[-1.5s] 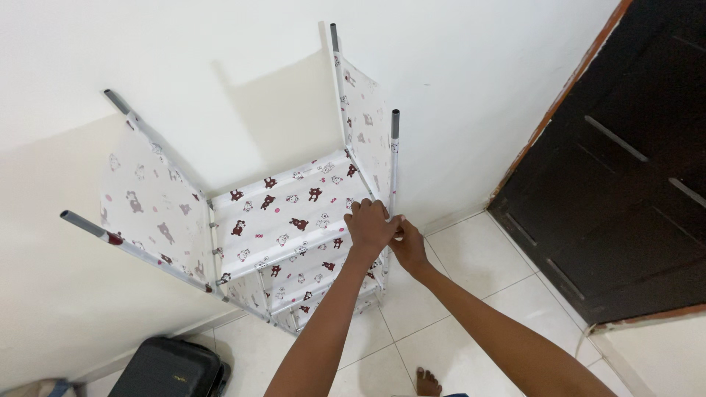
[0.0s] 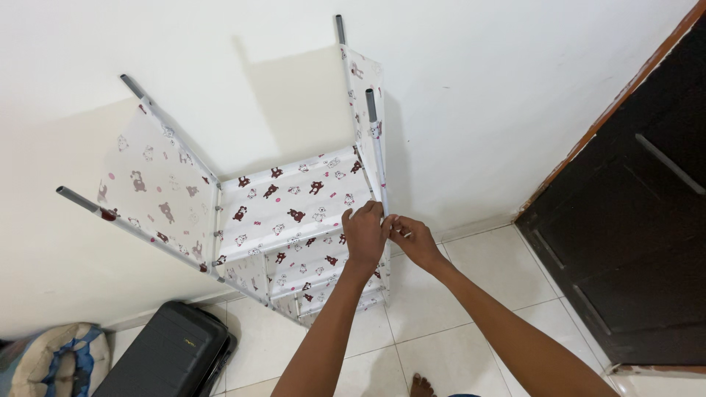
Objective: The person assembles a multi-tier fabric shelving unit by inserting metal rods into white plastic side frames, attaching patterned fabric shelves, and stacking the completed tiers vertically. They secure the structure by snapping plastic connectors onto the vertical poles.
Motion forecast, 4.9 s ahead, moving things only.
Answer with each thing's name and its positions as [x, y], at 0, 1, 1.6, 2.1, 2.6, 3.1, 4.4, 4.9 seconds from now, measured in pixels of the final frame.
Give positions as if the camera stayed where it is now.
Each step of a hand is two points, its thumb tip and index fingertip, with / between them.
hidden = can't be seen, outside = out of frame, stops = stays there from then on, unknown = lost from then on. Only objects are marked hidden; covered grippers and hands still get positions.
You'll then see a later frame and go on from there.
bear-print fabric shelving unit: [289, 221] [295, 218] [296, 218] [296, 216] [319, 223] stops
left hand: [393, 214]/[382, 216] [396, 213]/[383, 221] [394, 215]/[382, 219] [397, 219]/[385, 219] [395, 221]/[384, 207] [495, 258]/[501, 253] unknown
right hand: [390, 231]/[389, 230] [392, 232]/[391, 233] [392, 230]/[394, 223] [391, 232]/[394, 225] [395, 228]/[396, 220] [555, 268]/[570, 252] unknown

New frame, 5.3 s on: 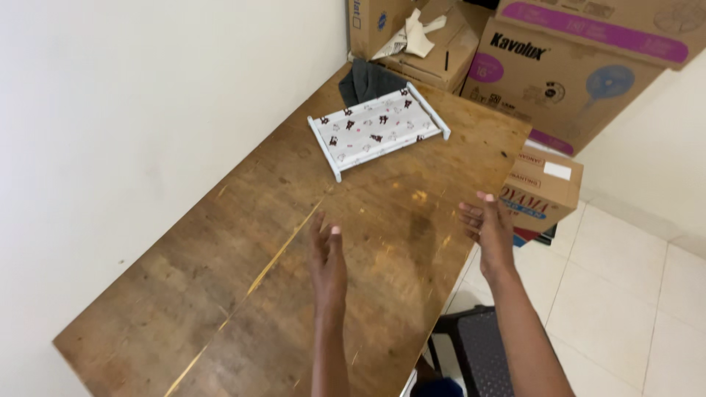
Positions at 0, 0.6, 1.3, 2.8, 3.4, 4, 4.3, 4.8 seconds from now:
left hand: [338, 225]/[321, 207] [311, 188]/[306, 197] [308, 194]/[307, 190] unknown
right hand: [490, 194]/[476, 193] [438, 137]/[438, 136] [445, 143]/[448, 139] unknown

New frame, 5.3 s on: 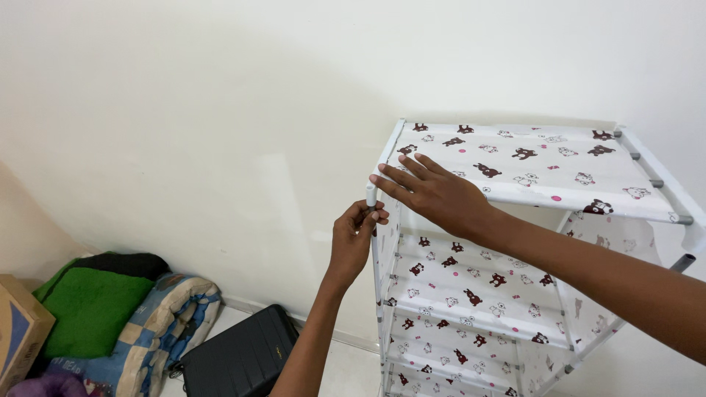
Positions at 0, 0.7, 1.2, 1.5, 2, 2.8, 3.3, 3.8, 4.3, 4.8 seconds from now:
bear-print shelf panel with white plastic ends: [524, 165] [524, 167] [515, 172] [515, 175] [511, 179] [513, 177] [517, 181] [519, 184] [518, 182] [528, 185]
left hand: [375, 212]/[383, 207] [375, 204]/[377, 179] [375, 204]/[377, 175] [630, 219]/[660, 186] outside outside outside outside outside outside
right hand: [419, 194]/[372, 177] [418, 203]/[379, 184] [494, 211]/[501, 171] outside [684, 281]/[678, 280] [688, 278]/[680, 275] [691, 279]/[686, 279] outside/[701, 260] [700, 278]/[702, 262] outside/[694, 279]

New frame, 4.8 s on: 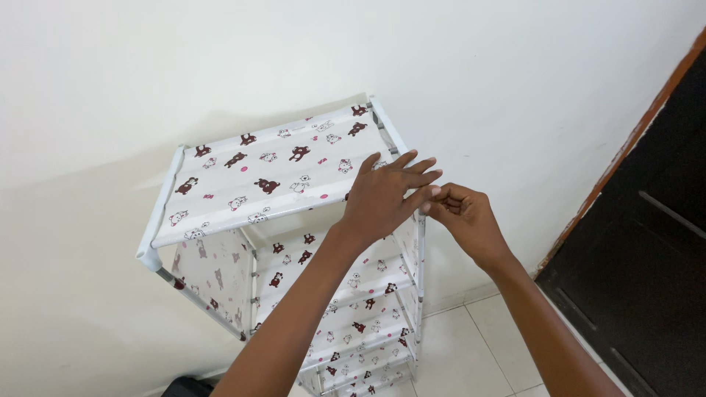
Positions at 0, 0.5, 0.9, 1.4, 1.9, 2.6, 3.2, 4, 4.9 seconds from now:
bear-print fabric shelving unit: [351, 287] [324, 317] [327, 342] [314, 334] [307, 301] [298, 302] [314, 299] stops
bear-print shelf panel with white plastic ends: [281, 176] [269, 194] [242, 235] [239, 238] [225, 180] [209, 186] [161, 200] [162, 199] [154, 204]
left hand: [434, 191]/[436, 180] [398, 268]/[403, 252] [294, 377]/[326, 337] [142, 299]/[151, 267] [127, 181]/[150, 189] [33, 282]/[83, 247] [87, 278]/[109, 270] [81, 284]/[107, 282] [40, 259]/[83, 229]
right hand: [427, 203]/[421, 202] [399, 125]/[399, 126] [404, 182]/[406, 203] [335, 309]/[337, 334] [127, 323]/[148, 294] [43, 282]/[58, 280] [68, 259]/[21, 251] [93, 258]/[48, 259] [103, 271]/[98, 272]

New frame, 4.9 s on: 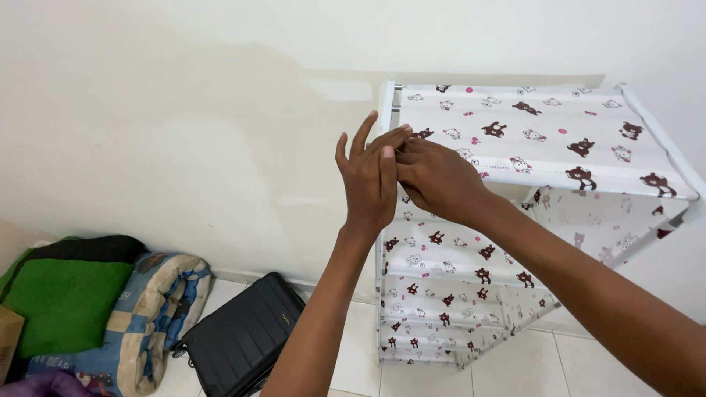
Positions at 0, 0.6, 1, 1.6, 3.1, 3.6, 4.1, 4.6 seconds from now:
bear-print shelf panel with white plastic ends: [524, 132] [564, 140] [542, 143] [554, 147] [543, 141] [521, 133] stops
left hand: [385, 149]/[409, 133] [562, 183]/[586, 151] outside outside outside [626, 166]/[650, 124] [458, 140]/[428, 117] [493, 126]/[467, 101]
right hand: [399, 177]/[392, 176] [673, 242]/outside [697, 245]/outside outside/[696, 220] outside/[705, 222] outside [613, 155]/[621, 118] [538, 141]/[541, 109]

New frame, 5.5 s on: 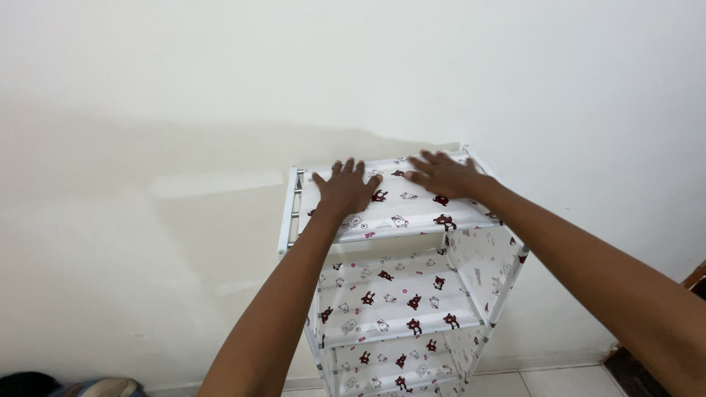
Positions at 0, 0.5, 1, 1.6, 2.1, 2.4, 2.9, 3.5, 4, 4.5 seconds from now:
left hand: [378, 179]/[359, 163] [376, 175]/[354, 165] [368, 175]/[350, 175] [383, 200]/[370, 192] [356, 311]/[354, 294] [372, 329]/[366, 306] [372, 317]/[368, 294] [364, 314]/[351, 296] [361, 313]/[353, 295] [386, 384]/[395, 368]
right hand: [411, 178]/[414, 159] [405, 195]/[401, 175] [410, 204]/[413, 182] [429, 207]/[439, 186] [406, 319]/[404, 304] [383, 320]/[386, 295] [376, 319]/[376, 295] [371, 308]/[369, 290] [384, 338]/[383, 311] [414, 386]/[411, 369]

